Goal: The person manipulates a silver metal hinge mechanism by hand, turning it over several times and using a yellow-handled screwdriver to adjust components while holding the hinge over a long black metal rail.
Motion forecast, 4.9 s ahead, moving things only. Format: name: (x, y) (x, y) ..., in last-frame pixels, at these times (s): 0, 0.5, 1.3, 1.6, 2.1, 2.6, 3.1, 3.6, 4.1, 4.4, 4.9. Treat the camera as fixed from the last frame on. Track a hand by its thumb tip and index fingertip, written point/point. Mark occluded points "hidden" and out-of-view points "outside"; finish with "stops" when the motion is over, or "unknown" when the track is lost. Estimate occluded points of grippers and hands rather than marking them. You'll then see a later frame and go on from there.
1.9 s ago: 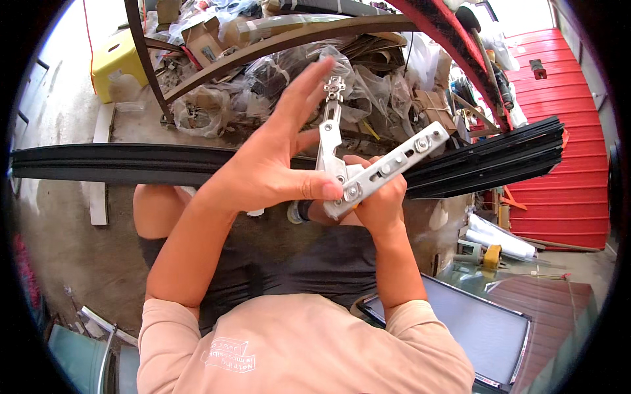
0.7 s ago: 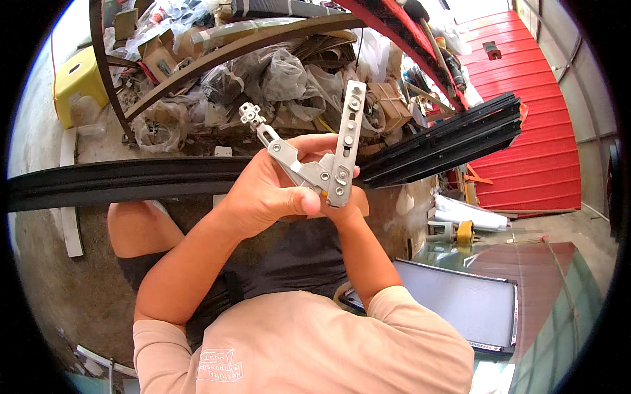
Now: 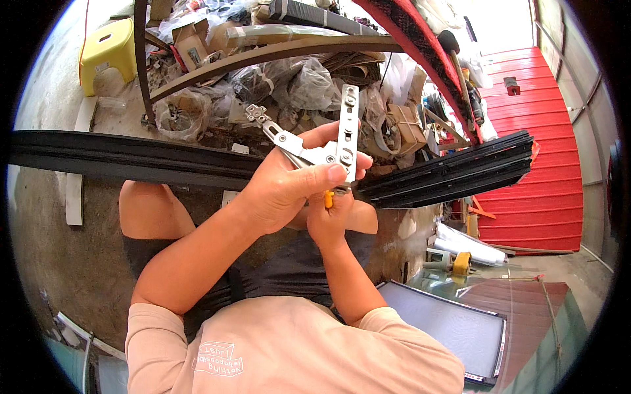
silver metal hinge: (325, 156) (325, 179) (322, 180) (321, 183) (313, 176) (318, 184) (312, 181) (315, 173) (317, 163) (312, 162) (310, 156)
yellow-handled screwdriver: (328, 199) (328, 206) (324, 205) hidden hidden hidden hidden hidden hidden (327, 191) (325, 183)
left hand: (345, 171)/(353, 127) (312, 130)/(361, 140) (321, 149)/(359, 144) (321, 157)/(360, 148) (312, 146)/(354, 133) (315, 156)/(361, 143) (310, 150)/(355, 140) (312, 142)/(353, 125) (306, 131)/(345, 109) (305, 129)/(343, 108) (291, 117)/(334, 104)
right hand: (310, 182)/(314, 171) (309, 196)/(308, 179) (308, 199)/(307, 183) (306, 201)/(304, 187) (304, 190)/(309, 168) (304, 193)/(306, 176) (299, 198)/(303, 178) (301, 181)/(305, 165) (301, 179)/(303, 163) (306, 184)/(310, 167) (307, 176)/(311, 158)

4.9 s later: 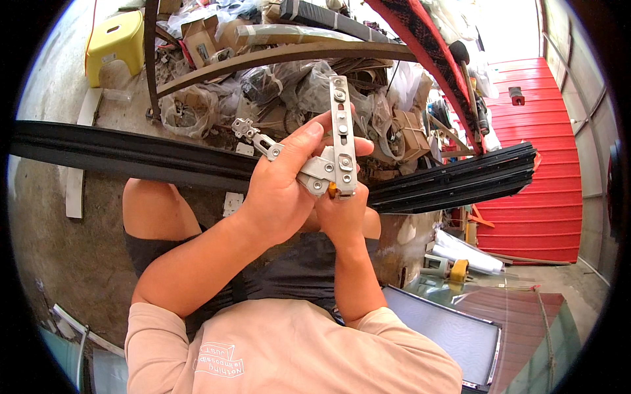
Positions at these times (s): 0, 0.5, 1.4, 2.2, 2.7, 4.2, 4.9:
silver metal hinge: (324, 164) (352, 163) (337, 163) (340, 167) (344, 172) (286, 98) (300, 106)
yellow-handled screwdriver: (333, 189) hidden hidden hidden hidden (375, 165) (381, 149)
left hand: (309, 124)/(350, 113) (351, 163)/(364, 134) (356, 202)/(329, 149) (368, 201)/(326, 160) (374, 209)/(326, 171) (268, 94)/(299, 114) (269, 109)/(303, 130)
right hand: (316, 181)/(321, 163) (327, 175)/(322, 167) (315, 180)/(324, 156) (318, 170)/(332, 150) (315, 176)/(322, 158) (364, 159)/(365, 166) (373, 146)/(380, 167)

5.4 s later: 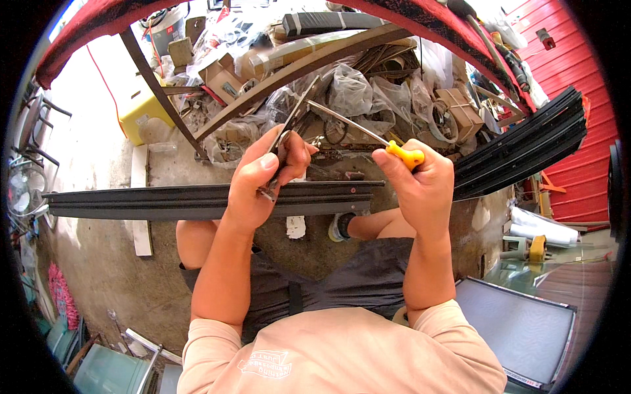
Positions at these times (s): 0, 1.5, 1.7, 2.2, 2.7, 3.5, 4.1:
silver metal hinge: (283, 138) (368, 205) (350, 190) (385, 208) (385, 205) (391, 220) (364, 188)
yellow-handled screwdriver: (391, 147) hidden (406, 165) (402, 170) (399, 172) (418, 161) (394, 163)
left hand: (273, 158)/(300, 159) (366, 235)/(355, 211) (356, 226)/(344, 197) (383, 241)/(371, 216) (382, 240)/(365, 220) (387, 244)/(373, 223) (376, 221)/(364, 183)
right hand: (377, 151)/(395, 170) (387, 175)/(390, 169) (431, 162)/(398, 160) (419, 153)/(404, 161) (405, 157)/(401, 162) (446, 152)/(411, 158) (409, 156)/(388, 163)

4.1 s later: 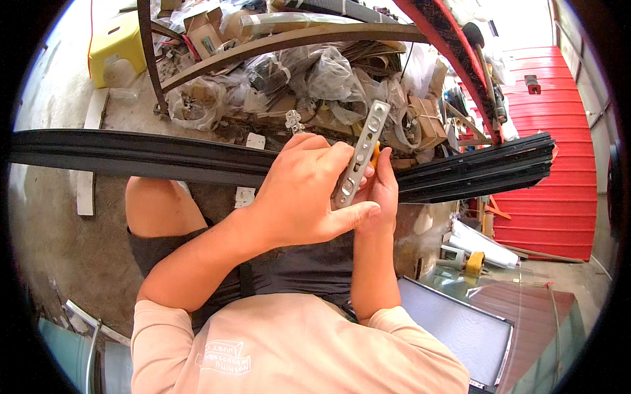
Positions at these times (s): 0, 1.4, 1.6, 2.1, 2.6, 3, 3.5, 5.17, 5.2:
silver metal hinge: (352, 172) (279, 72) (285, 75) (286, 80) (283, 101) (286, 98) (288, 107) stops
yellow-handled screwdriver: (376, 154) (376, 150) (374, 148) (370, 147) (361, 147) (356, 149) (345, 152) (344, 159) (344, 159)
left hand: (358, 208)/(354, 167) (278, 81)/(301, 66) (287, 84)/(306, 74) (282, 77)/(307, 80) (268, 70)/(320, 99) (263, 70)/(322, 126) (260, 78)/(320, 130) (257, 85)/(311, 124) (257, 86)/(312, 122)
right hand: (391, 151)/(371, 153) (396, 160)/(371, 153) (393, 157)/(368, 151) (391, 156)/(366, 149) (383, 152)/(356, 151) (380, 151)/(350, 155) (372, 156)/(341, 157) (372, 163)/(334, 165) (372, 163)/(334, 165)

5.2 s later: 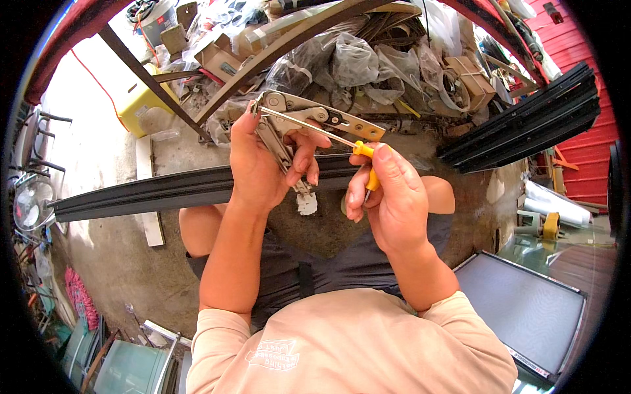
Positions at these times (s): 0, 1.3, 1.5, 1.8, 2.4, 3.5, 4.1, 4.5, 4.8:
silver metal hinge: (284, 119) (291, 126) (305, 127) (336, 140) (351, 154) (356, 152) stops
yellow-handled screwdriver: (360, 149) (366, 156) (371, 155) (385, 156) (396, 166) (397, 160) stops
left hand: (250, 107)/(315, 122) (254, 105)/(324, 142) (265, 108)/(330, 137) (300, 150)/(358, 111) (372, 171)/(380, 128) (377, 172)/(378, 135) (378, 171)/(377, 135) (379, 171)/(376, 135) (376, 167)/(374, 132)
right hand: (389, 146)/(352, 158) (390, 150)/(359, 170) (395, 145)/(366, 168) (403, 136)/(379, 162) (408, 136)/(379, 141) (421, 138)/(384, 146) (420, 139)/(386, 153) (422, 139)/(383, 150) (418, 137)/(379, 149)

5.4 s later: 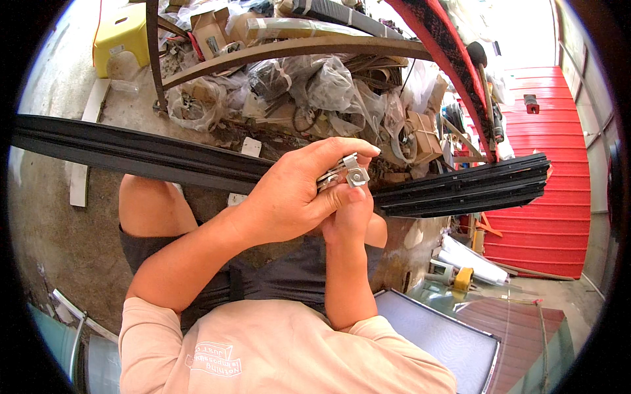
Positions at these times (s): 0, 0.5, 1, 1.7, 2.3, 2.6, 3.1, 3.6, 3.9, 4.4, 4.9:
silver metal hinge: (347, 173) (348, 175) (343, 169) (338, 166) (309, 142) (305, 138) (309, 138) (299, 143) (300, 142) (298, 143) (296, 147)
yellow-handled screwdriver: hidden hidden (346, 198) (351, 190) (357, 183) (385, 178) (375, 160) (353, 151) (356, 150) (350, 149) (351, 150)
left hand: (364, 195)/(370, 149) (360, 192)/(368, 147) (346, 182)/(363, 157) (350, 181)/(358, 168) (325, 129)/(342, 126) (305, 117)/(333, 117) (300, 111)/(343, 127) (299, 110)/(337, 131) (302, 111)/(338, 129) stops
right hand: (372, 165)/(342, 159) (371, 163)/(344, 151) (364, 165)/(337, 161) (366, 166)/(342, 153) (378, 174)/(359, 204) (396, 189)/(377, 193) (345, 153)/(356, 153) (325, 138)/(331, 142) (327, 137)/(334, 139) (319, 141)/(330, 140) (323, 139)/(338, 138)

